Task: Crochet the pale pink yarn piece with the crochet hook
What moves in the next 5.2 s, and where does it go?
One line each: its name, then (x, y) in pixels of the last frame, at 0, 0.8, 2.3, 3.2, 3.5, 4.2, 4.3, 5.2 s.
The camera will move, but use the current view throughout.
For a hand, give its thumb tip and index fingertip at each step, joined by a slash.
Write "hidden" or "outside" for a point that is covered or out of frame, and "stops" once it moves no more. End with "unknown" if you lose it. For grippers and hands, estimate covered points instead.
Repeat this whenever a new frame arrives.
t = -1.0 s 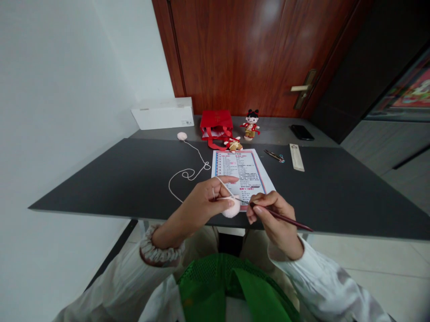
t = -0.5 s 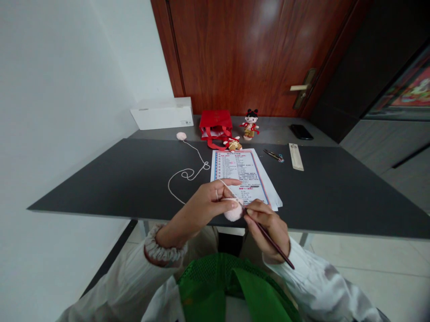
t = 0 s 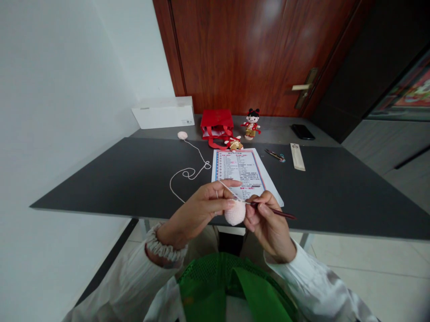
pale pink crochet piece: (235, 212) (230, 210) (229, 206) (228, 209) (227, 212) (228, 214) (228, 216) (228, 220)
crochet hook with dark red handle: (267, 208) (285, 213) (253, 232) (277, 226) (280, 227) (282, 234) (282, 238) (285, 247)
left hand: (238, 204)/(242, 187) (234, 203)/(238, 198) (234, 197)/(234, 179) (235, 200)/(237, 183) (234, 204)/(239, 186) (235, 209)/(241, 190) (235, 210)/(242, 190) (234, 215)/(244, 198)
right hand: (259, 205)/(260, 207) (257, 212)/(260, 214) (237, 214)/(233, 218) (253, 213)/(256, 214) (253, 219)/(255, 219) (256, 224)/(259, 223) (256, 231)/(256, 228) (258, 236)/(256, 236)

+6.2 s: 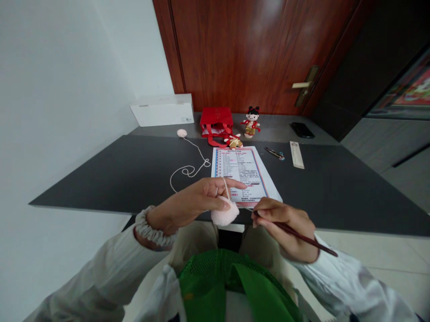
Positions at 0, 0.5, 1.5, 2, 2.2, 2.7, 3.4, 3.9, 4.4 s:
pale pink crochet piece: (225, 213) (227, 213) (231, 208) (231, 208) (229, 204) (228, 207) (224, 216) (220, 221) (232, 208)
crochet hook with dark red handle: (290, 230) (289, 214) (265, 199) (267, 226) (251, 231) (280, 209) (287, 209) (283, 201) (269, 190)
left hand: (234, 208)/(245, 192) (235, 208)/(247, 194) (238, 208)/(247, 187) (241, 204)/(244, 176) (239, 198)/(243, 177) (235, 203)/(247, 184) (231, 212)/(247, 196) (226, 216)/(245, 207) (240, 207)/(249, 185)
right hand: (259, 225)/(258, 222) (261, 212)/(266, 214) (252, 193)/(260, 202) (242, 208)/(243, 209) (237, 210)/(232, 210) (256, 204)/(260, 204) (262, 210)/(265, 210) (266, 205)/(269, 207) (251, 187)/(260, 195)

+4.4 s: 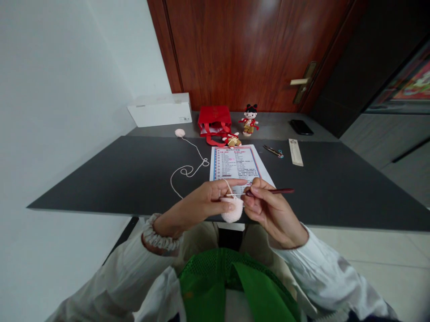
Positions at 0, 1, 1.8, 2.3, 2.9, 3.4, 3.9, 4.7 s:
pale pink crochet piece: (232, 209) (232, 208) (230, 202) (231, 199) (231, 198) (231, 201) (232, 203) (233, 195)
crochet hook with dark red handle: (267, 191) (269, 197) (285, 210) (282, 207) (276, 225) (280, 222) (279, 206) (251, 190)
left hand: (240, 209)/(248, 187) (234, 203)/(241, 185) (232, 197)/(231, 198) (231, 196)/(230, 197) (231, 196)/(234, 194) (233, 196)/(233, 197) (234, 198)/(239, 186) (233, 197)/(232, 195)
right hand: (251, 189)/(259, 196) (250, 191)/(251, 197) (254, 204)/(258, 208) (257, 202)/(260, 204) (251, 213)/(248, 213) (254, 213)/(254, 213) (258, 203)/(262, 204) (248, 185)/(250, 188)

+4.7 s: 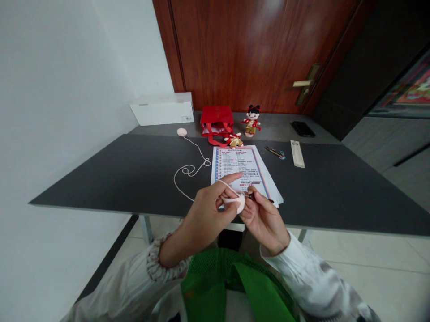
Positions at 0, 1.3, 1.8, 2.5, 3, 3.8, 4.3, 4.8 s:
pale pink crochet piece: (239, 204) (240, 204) (240, 206) (238, 209) (237, 211) (238, 217) (240, 215) (234, 207)
crochet hook with dark red handle: (257, 198) (276, 203) (291, 217) (288, 236) (284, 236) (269, 212) (287, 230) (278, 242)
left hand: (238, 205)/(238, 204) (239, 207)/(238, 205) (238, 206)/(237, 205) (237, 206)/(242, 194) (239, 207)/(246, 196) (241, 209)/(246, 189) (242, 208)/(245, 192) (237, 201)/(239, 189)
right hand: (254, 192)/(256, 195) (265, 202)/(265, 204) (267, 214)/(268, 212) (260, 226)/(259, 223) (256, 225)/(255, 226) (261, 208)/(262, 211) (264, 226)/(267, 222) (252, 222)/(249, 222)

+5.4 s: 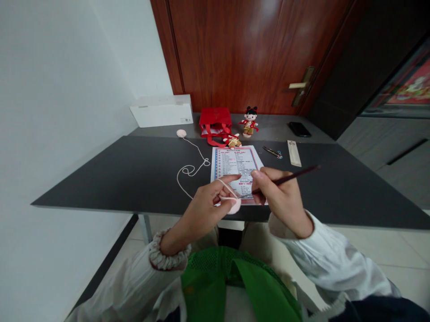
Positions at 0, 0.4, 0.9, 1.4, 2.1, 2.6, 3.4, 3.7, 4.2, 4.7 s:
pale pink crochet piece: (234, 205) (234, 223) (225, 253) (223, 282) (231, 292) (231, 195) (233, 190) (232, 191) (230, 184) (231, 185)
crochet hook with dark red handle: (281, 181) (259, 182) (280, 208) (310, 251) (302, 204) (244, 161) (244, 160) (242, 165) (241, 161) (242, 157)
left hand: (236, 201)/(243, 185) (240, 218)/(241, 211) (232, 246)/(237, 206) (233, 274)/(235, 253) (238, 279)/(239, 264) (235, 191)/(237, 167) (236, 183)/(238, 166) (234, 187)/(230, 162) (235, 180)/(234, 162) (236, 180)/(233, 160)
right hand: (250, 172)/(257, 198) (239, 167)/(250, 193) (248, 200)/(261, 212) (244, 257)/(272, 268) (255, 189)/(269, 230) (224, 176)/(232, 182) (228, 163)/(234, 169) (227, 176)/(235, 182) (226, 165)/(232, 169) (227, 159)/(234, 166)

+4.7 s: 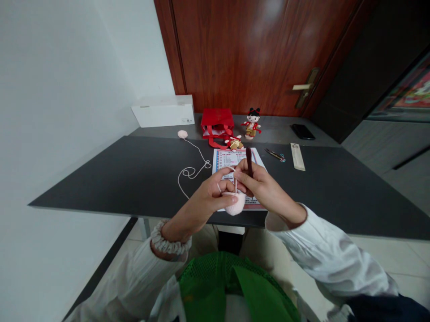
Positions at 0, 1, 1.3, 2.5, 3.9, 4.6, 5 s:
pale pink crochet piece: (235, 203) (227, 212) (232, 216) (249, 208) (235, 208) (239, 208) (239, 210)
crochet hook with dark red handle: (250, 169) (241, 177) (243, 181) (267, 181) (250, 182) (254, 179) (255, 179)
left hand: (242, 199)/(238, 171) (233, 208)/(227, 168) (239, 211)/(226, 162) (177, 156)/(185, 156) (239, 208)/(229, 193) (246, 210)/(246, 209) (245, 211)/(246, 209)
right hand: (231, 171)/(240, 179) (225, 193)/(231, 196) (227, 202)/(229, 202) (257, 201)/(259, 203) (228, 200)/(236, 202) (236, 185)/(242, 193) (236, 183)/(242, 191)

